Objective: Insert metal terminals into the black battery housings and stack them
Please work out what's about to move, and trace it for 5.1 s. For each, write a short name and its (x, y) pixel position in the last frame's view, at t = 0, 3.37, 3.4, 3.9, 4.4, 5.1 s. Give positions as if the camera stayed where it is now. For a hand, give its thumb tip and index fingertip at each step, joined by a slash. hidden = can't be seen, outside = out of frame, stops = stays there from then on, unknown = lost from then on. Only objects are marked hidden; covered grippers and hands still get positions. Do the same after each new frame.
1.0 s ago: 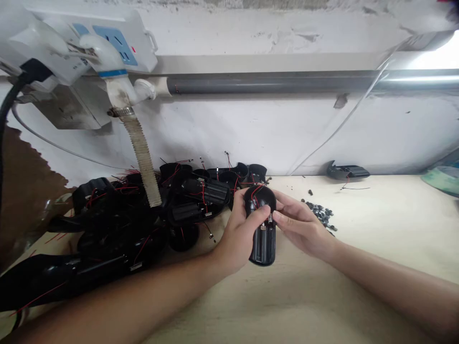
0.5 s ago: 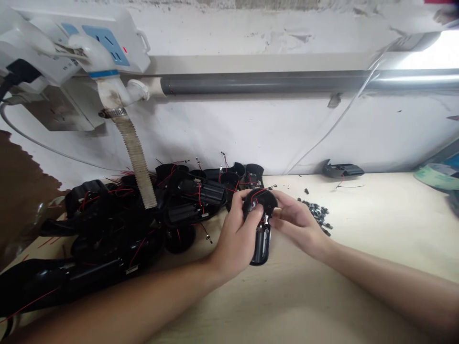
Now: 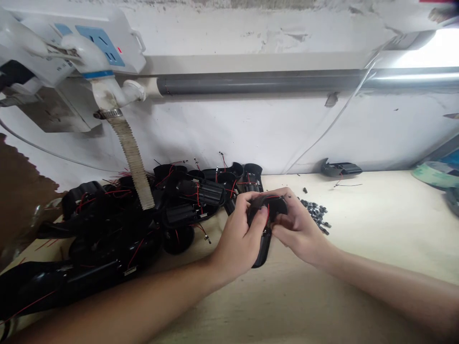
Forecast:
black battery housing with red wires: (341, 169) (341, 169) (341, 169) (343, 171) (328, 165) (272, 233)
left hand: (264, 207)/(263, 197) (274, 209)/(277, 223) (275, 209)/(277, 223) (275, 209)/(276, 224) (279, 215)/(272, 209) (271, 210)/(265, 204)
right hand: (270, 226)/(264, 204) (339, 154)/(351, 161) (341, 156)/(352, 164) (323, 172)/(333, 175) (307, 151)/(328, 156) (247, 163)/(284, 182)

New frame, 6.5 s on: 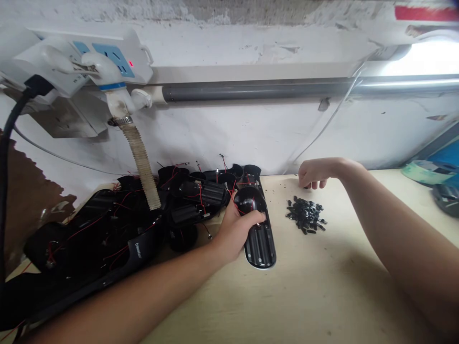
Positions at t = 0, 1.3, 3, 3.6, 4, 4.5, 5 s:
black battery housing with red wires: (257, 227) (249, 219) (251, 222) stops
small black terminal piece: (301, 186) (255, 202) hidden hidden hidden hidden hidden
left hand: (268, 216)/(255, 202) (252, 204)/(241, 199) (258, 211)/(242, 186) (274, 232)/(253, 189) (272, 230)/(255, 200) (271, 227)/(253, 198) (280, 222)/(254, 199)
right hand: (304, 189)/(307, 187) (256, 205)/(256, 202) (262, 212)/(254, 190) (265, 223)/(243, 189) (260, 221)/(245, 190) (261, 220)/(245, 190) (272, 209)/(246, 190)

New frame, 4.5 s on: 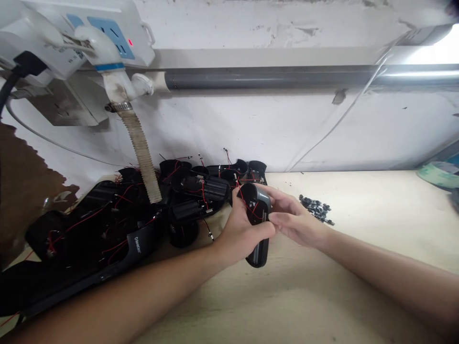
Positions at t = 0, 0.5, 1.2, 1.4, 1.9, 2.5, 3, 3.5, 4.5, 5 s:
black battery housing with red wires: (257, 222) (257, 222) (259, 219) (260, 217) (264, 220) (263, 221) (266, 227) (261, 197) (207, 234) (207, 234)
left hand: (276, 226)/(258, 195) (286, 221)/(259, 195) (267, 215)/(256, 191) (268, 212)/(259, 190) (263, 204)/(267, 189) (261, 203)/(264, 188) (271, 203)/(258, 188) (296, 290)/(292, 292) (299, 283)/(290, 280) (284, 250)/(275, 250)
right hand: (266, 218)/(249, 186) (278, 207)/(250, 186) (271, 201)/(255, 183) (270, 203)/(259, 183) (271, 222)/(266, 191) (271, 222)/(262, 191) (274, 205)/(260, 187) (282, 182)/(272, 162) unknown

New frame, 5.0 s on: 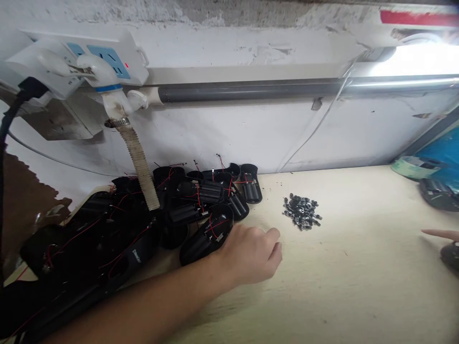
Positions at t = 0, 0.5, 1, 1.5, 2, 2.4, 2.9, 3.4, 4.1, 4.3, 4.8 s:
black battery housing with red wires: hidden (343, 213) (263, 216) (264, 219) (263, 228) (256, 220) (255, 218) (256, 219) (256, 219) (256, 219) (257, 224)
small black terminal piece: hidden hidden hidden (281, 197) (275, 193) (268, 195) (266, 209) (266, 208) (267, 210) (267, 211) (269, 216)
left hand: (278, 246)/(270, 248) (305, 260)/(286, 214) (272, 222)/(262, 199) (273, 221)/(264, 206) (274, 223)/(264, 218) (266, 209)/(254, 203) (261, 208)/(252, 201) (263, 211)/(256, 206) (262, 212)/(256, 202) (263, 211)/(256, 203) (262, 215)/(256, 210)

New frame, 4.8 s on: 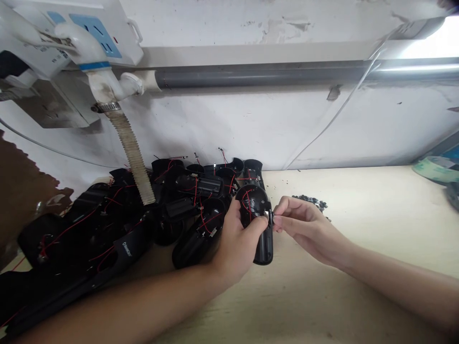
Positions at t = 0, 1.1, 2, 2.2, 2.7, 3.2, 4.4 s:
black battery housing with red wires: (258, 225) (273, 233) (273, 235) (273, 235) (272, 234) stops
left hand: (264, 215)/(258, 209) (314, 252)/(290, 203) (298, 254)/(285, 214) (299, 254)/(284, 214) (293, 252)/(281, 210) (297, 248)/(279, 213) (305, 249)/(282, 208)
right hand: (273, 218)/(278, 221) (286, 251)/(268, 194) (284, 244)/(266, 193) (289, 247)/(268, 195) (288, 240)/(265, 192) (285, 239)/(265, 193) (283, 232)/(263, 187)

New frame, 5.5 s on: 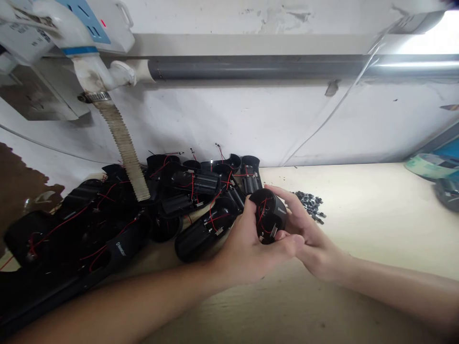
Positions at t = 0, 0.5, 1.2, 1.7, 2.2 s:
left hand: (307, 240)/(287, 210) (293, 237)/(264, 189) (285, 240)/(269, 193) stops
right hand: (276, 233)/(265, 190) (278, 206)/(262, 181) (281, 232)/(277, 199) (279, 228)/(269, 196) (277, 228)/(269, 197)

